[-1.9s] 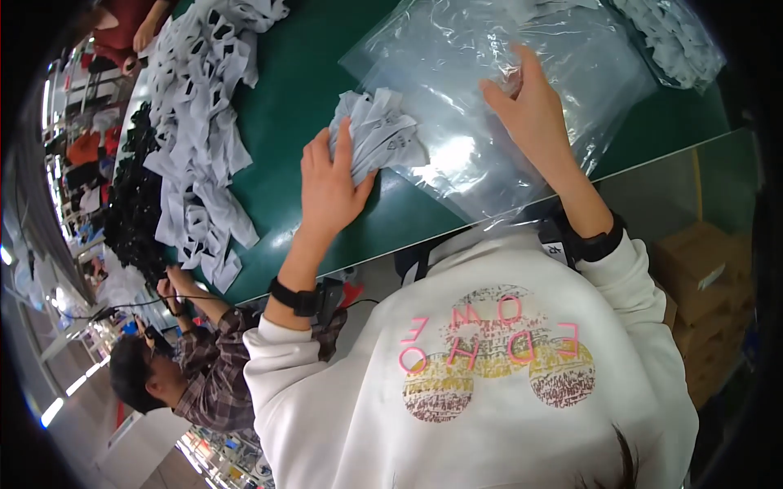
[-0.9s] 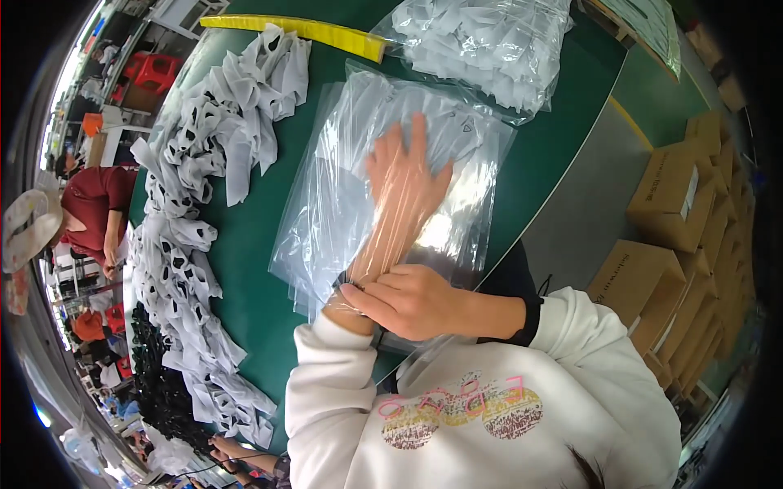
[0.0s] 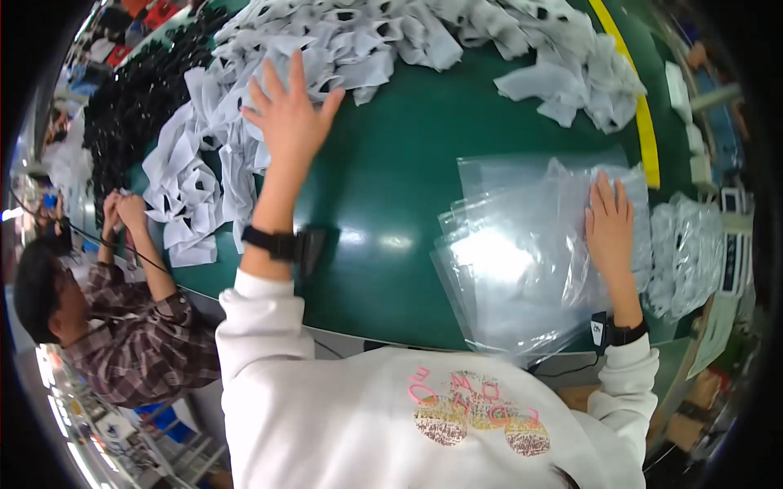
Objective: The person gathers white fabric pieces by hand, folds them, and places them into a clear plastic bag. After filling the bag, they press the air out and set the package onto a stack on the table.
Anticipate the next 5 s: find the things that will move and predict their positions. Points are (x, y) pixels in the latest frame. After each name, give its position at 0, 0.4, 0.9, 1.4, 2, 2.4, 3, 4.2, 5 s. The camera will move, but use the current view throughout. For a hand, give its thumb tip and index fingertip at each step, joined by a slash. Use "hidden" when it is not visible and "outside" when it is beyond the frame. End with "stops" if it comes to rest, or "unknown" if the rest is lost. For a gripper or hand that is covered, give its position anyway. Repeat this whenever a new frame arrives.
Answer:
clear plastic bag: (557, 251) (540, 246) stops
bundle of white fabric pieces: hidden (389, 109) (399, 211) (384, 202) (408, 216) (373, 214) (427, 212) (424, 206) (388, 195)
left hand: (335, 94)/(315, 66) (364, 142)/(352, 104) (382, 246)/(385, 213) (375, 245)/(364, 228) (411, 253)/(380, 221) (372, 242)/(336, 211) (417, 242)/(392, 190) (438, 248)/(404, 187) (388, 233)/(368, 185)
right hand: (595, 211)/(595, 186) (442, 112)/(417, 78) (444, 197)/(427, 170) (443, 207)/(459, 179) (438, 175)/(435, 157) (436, 194)/(450, 180) (439, 238)/(445, 228) (472, 252)/(474, 246) (458, 174)/(466, 181)

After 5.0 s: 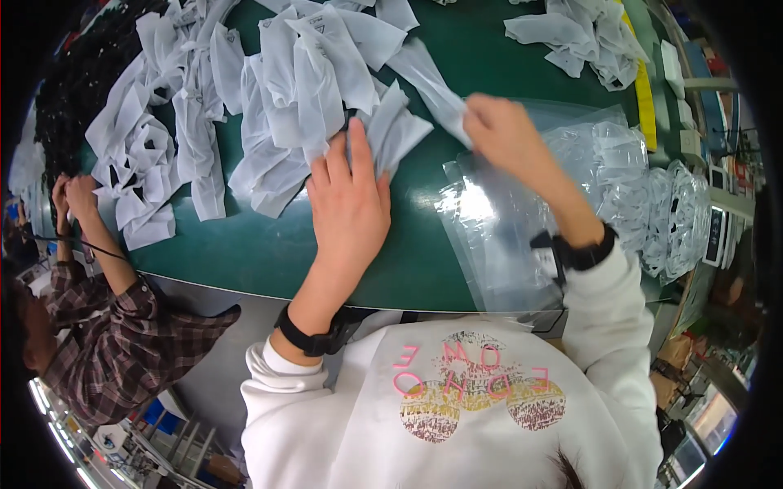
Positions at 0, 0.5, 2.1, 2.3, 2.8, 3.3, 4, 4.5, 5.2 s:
bundle of white fabric pieces: (383, 137) (389, 129) (417, 184) (413, 174) (376, 153) (377, 156) (397, 166) (397, 173) (386, 219)
left hand: (381, 182)/(360, 126) (380, 164)/(374, 114) (402, 220)/(406, 160) (394, 219)/(388, 158) (378, 188)/(347, 131) (382, 189)/(342, 134) unknown
right hand: (462, 116)/(470, 124) (455, 147)/(440, 135) (375, 82)/(371, 52) (383, 81)/(380, 62) (396, 86)/(394, 71) (416, 223)/(429, 219) (448, 145)/(444, 109) (450, 179)/(443, 136) (425, 233)/(426, 192)

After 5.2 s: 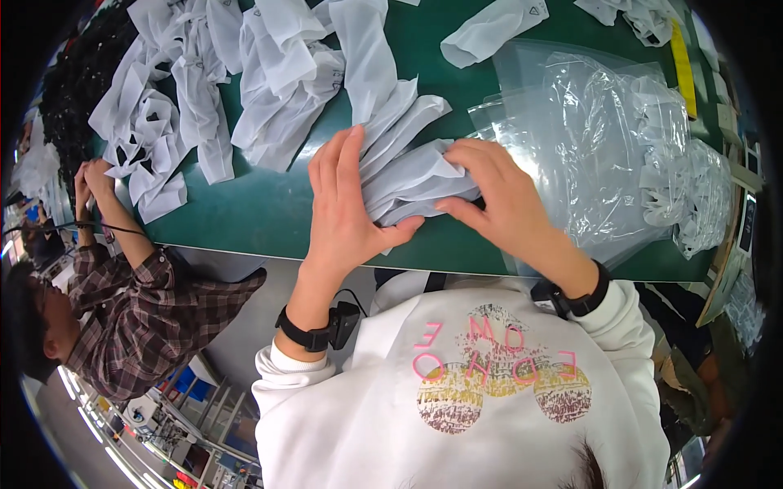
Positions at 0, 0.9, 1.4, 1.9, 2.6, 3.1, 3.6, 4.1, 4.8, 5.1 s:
clear plastic bag: (593, 153) (593, 153) (601, 172) (635, 179) (653, 172) (644, 169) (605, 147) (589, 139) (621, 112) (621, 112)
bundle of white fabric pieces: (404, 171) (401, 156) (529, 165) (598, 96) (657, 117) (659, 104) hidden hidden hidden hidden
bundle of white fabric pieces: (493, 29) (493, 29) (493, 29) (493, 29) (493, 29) (493, 29) (493, 29) (508, 13) (428, 150) (402, 143)
left hand: (406, 211)/(362, 128) (392, 200)/(380, 131) (484, 202)/(526, 119) (578, 130)/(621, 88) (643, 157)/(677, 127) (648, 133)/(668, 108) (606, 136)/(639, 125) (514, 49)/(522, 26) (398, 186)/(408, 143) (382, 175)/(379, 139)
right hand: (448, 186)/(446, 141) (477, 173)/(506, 133) (583, 191)/(583, 187) (575, 224)/(588, 222) (576, 228)/(592, 225) (659, 158)/(659, 163) (649, 139)/(653, 142) (679, 128)/(680, 124) (376, 57)/(354, 51) (410, 120)/(402, 105)

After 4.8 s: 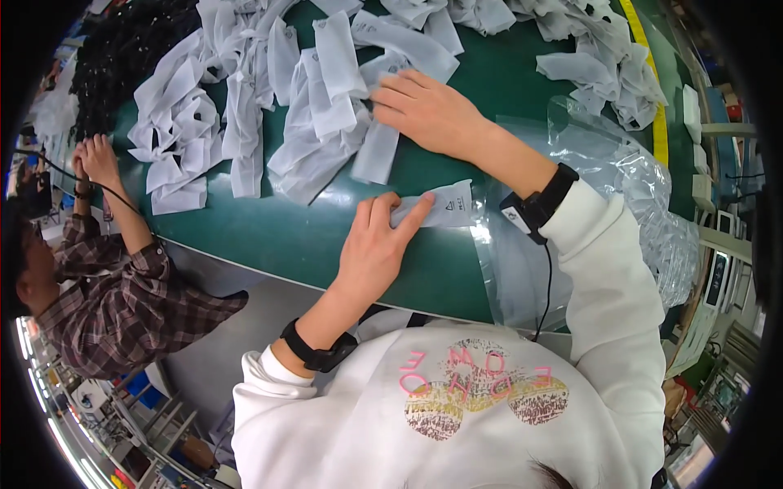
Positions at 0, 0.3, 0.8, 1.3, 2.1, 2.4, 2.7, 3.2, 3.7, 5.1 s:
bundle of white fabric pieces: (428, 208) (409, 199) (396, 216) (393, 212) (399, 211) (391, 214) (398, 204) (358, 159) (408, 178) (408, 193)
left hand: (397, 234)/(414, 200) (388, 222)/(392, 193) (374, 245)/(390, 208) (379, 236)/(388, 198) (380, 251)/(382, 202) (375, 243)/(374, 195) (386, 247)/(380, 203) (373, 195)/(338, 161) (412, 235)/(381, 169) (409, 244)/(382, 167)
right hand: (400, 121)/(384, 112) (418, 181)/(414, 166) (355, 143)/(335, 132) (412, 189)/(399, 180) (363, 130)/(344, 117) (402, 182)/(382, 171) (360, 93)/(340, 89) (458, 224)/(447, 212) (449, 231)/(436, 220) (433, 187)/(424, 170)

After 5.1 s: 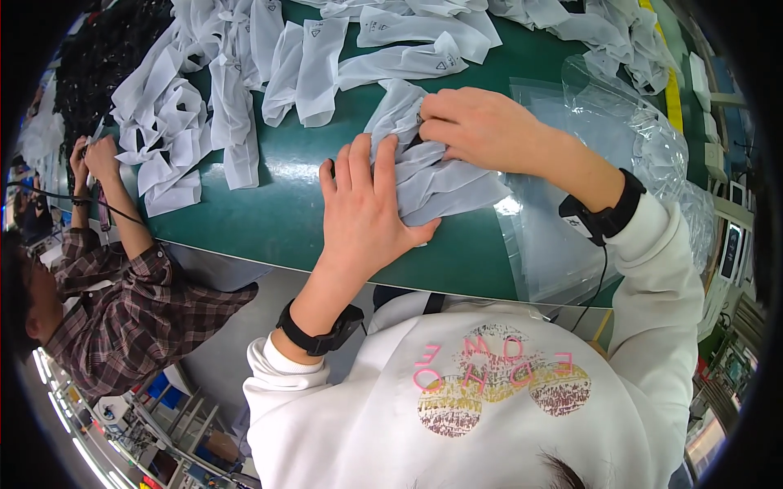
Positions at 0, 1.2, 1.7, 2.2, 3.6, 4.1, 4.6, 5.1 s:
clear plastic bag: (618, 153) (618, 153) (618, 153) (618, 153) (666, 211) (652, 202) (641, 202) (621, 200)
bundle of white fabric pieces: (422, 165) (426, 150) (431, 144) (426, 149) (648, 176) (651, 178) (643, 172) hidden
left hand: (425, 221)/(391, 138) (425, 197)/(409, 128) (418, 200)/(408, 128) (424, 208)/(412, 132) (619, 199)/(657, 171) (635, 205)/(659, 192) (605, 195)/(653, 191) (619, 214)/(647, 202)
right hand: (448, 157)/(437, 140) (446, 193)/(430, 124) (459, 194)/(469, 175) (456, 187)/(456, 172) (618, 234)/(634, 221) (601, 238)/(619, 232) (588, 241)/(599, 236) (670, 188)/(691, 171)

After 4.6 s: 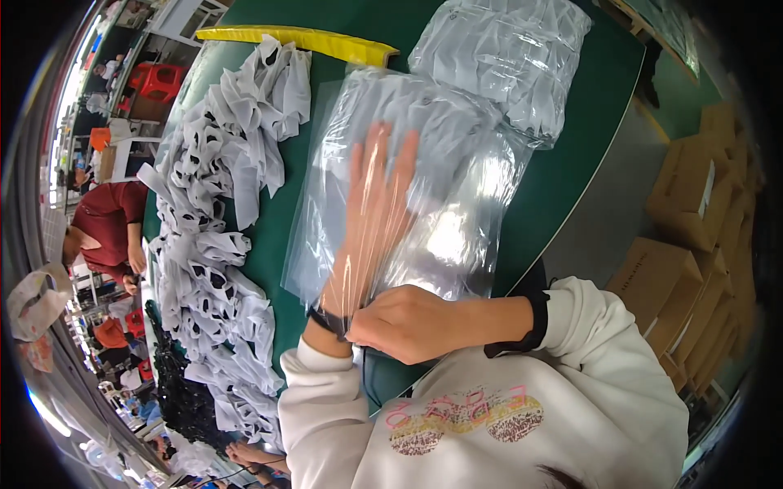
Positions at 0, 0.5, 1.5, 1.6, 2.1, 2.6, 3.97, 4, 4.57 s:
clear plastic bag: (404, 189) (408, 202) (406, 231) (412, 229) (377, 236) stops
bundle of white fabric pieces: (270, 323) (270, 323) (270, 323) (272, 314) (308, 333) (312, 332) (324, 324) (325, 324) (337, 338)
white fabric piece: hidden hidden hidden hidden (249, 312) (271, 332) hidden hidden hidden
left hand: (416, 199)/(414, 137) (441, 187)/(435, 140) (300, 319)/(287, 304) (279, 330)/(263, 320) (309, 357)/(290, 347) (312, 359)/(294, 353) (326, 356)/(298, 336) (326, 356)/(296, 336) (339, 370)/(304, 350)
right hand: (362, 344)/(360, 334) (392, 133)/(361, 93) (411, 143)/(374, 110) (409, 140)/(365, 111) (270, 287)/(258, 287) (288, 303)/(278, 302) (253, 299)/(246, 299) (247, 294)/(239, 293) (271, 328)/(258, 325)

